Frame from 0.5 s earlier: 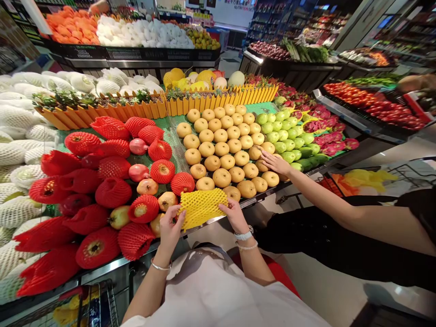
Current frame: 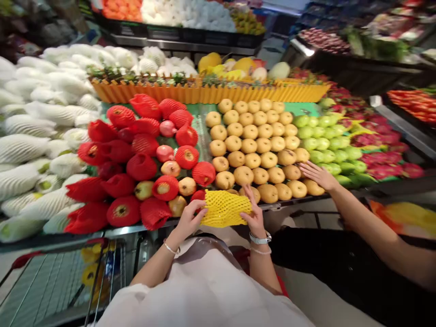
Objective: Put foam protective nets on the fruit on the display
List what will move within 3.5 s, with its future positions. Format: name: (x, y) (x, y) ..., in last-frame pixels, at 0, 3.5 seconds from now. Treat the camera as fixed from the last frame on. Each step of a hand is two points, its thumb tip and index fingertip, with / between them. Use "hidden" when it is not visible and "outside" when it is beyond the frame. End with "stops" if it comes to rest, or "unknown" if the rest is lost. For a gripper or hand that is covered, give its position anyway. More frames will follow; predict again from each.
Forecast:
left hand: (206, 207)/(207, 207) outside/(46, 310)
right hand: (238, 209)/(236, 204) (50, 301)/(44, 309)

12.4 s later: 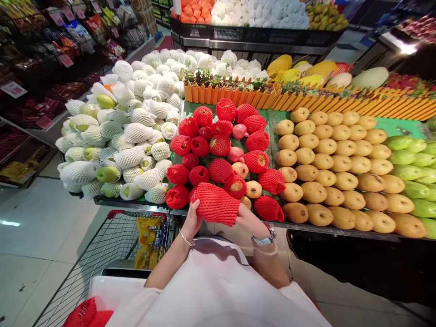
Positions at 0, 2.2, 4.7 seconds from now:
red foam net: (215, 203) (234, 153) (236, 154)
right hand: (225, 202)/(222, 199) (231, 160)/(248, 151) (289, 209)/(285, 202)

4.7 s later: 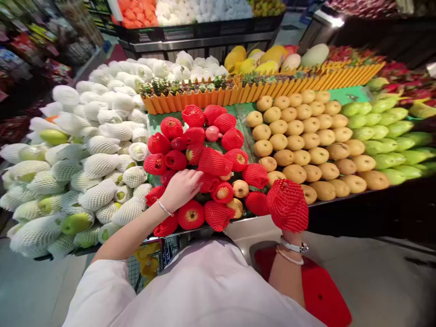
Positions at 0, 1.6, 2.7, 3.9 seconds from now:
red foam net: (287, 205) hidden (209, 203) (225, 209)
left hand: (201, 183)/(202, 176) (209, 188)/(201, 177) (195, 188)/(190, 183) (223, 210)/(208, 182)

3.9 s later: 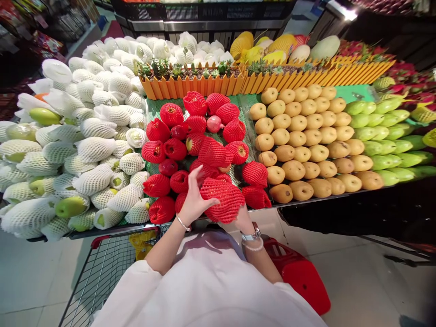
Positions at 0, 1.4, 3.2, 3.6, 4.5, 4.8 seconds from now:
red foam net: (222, 199) (251, 212) hidden hidden (242, 174) (242, 174)
red foam net: hidden hidden hidden outside (252, 243) (253, 233)
left hand: (221, 199)/(207, 171) (230, 202)/(237, 190) unknown
right hand: (222, 206)/(215, 197) (236, 217)/(243, 201) unknown

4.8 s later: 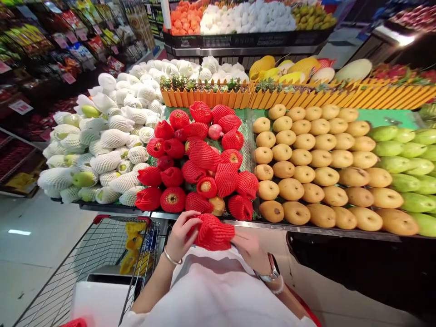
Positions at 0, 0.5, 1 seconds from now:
red foam net: (214, 233) (214, 222) (217, 233)
left hand: (196, 226)/(204, 222) (201, 221)/(200, 216) (197, 230)/(213, 225)
right hand: (235, 238)/(224, 244) (233, 241)/(218, 237) (236, 239)/(238, 251)

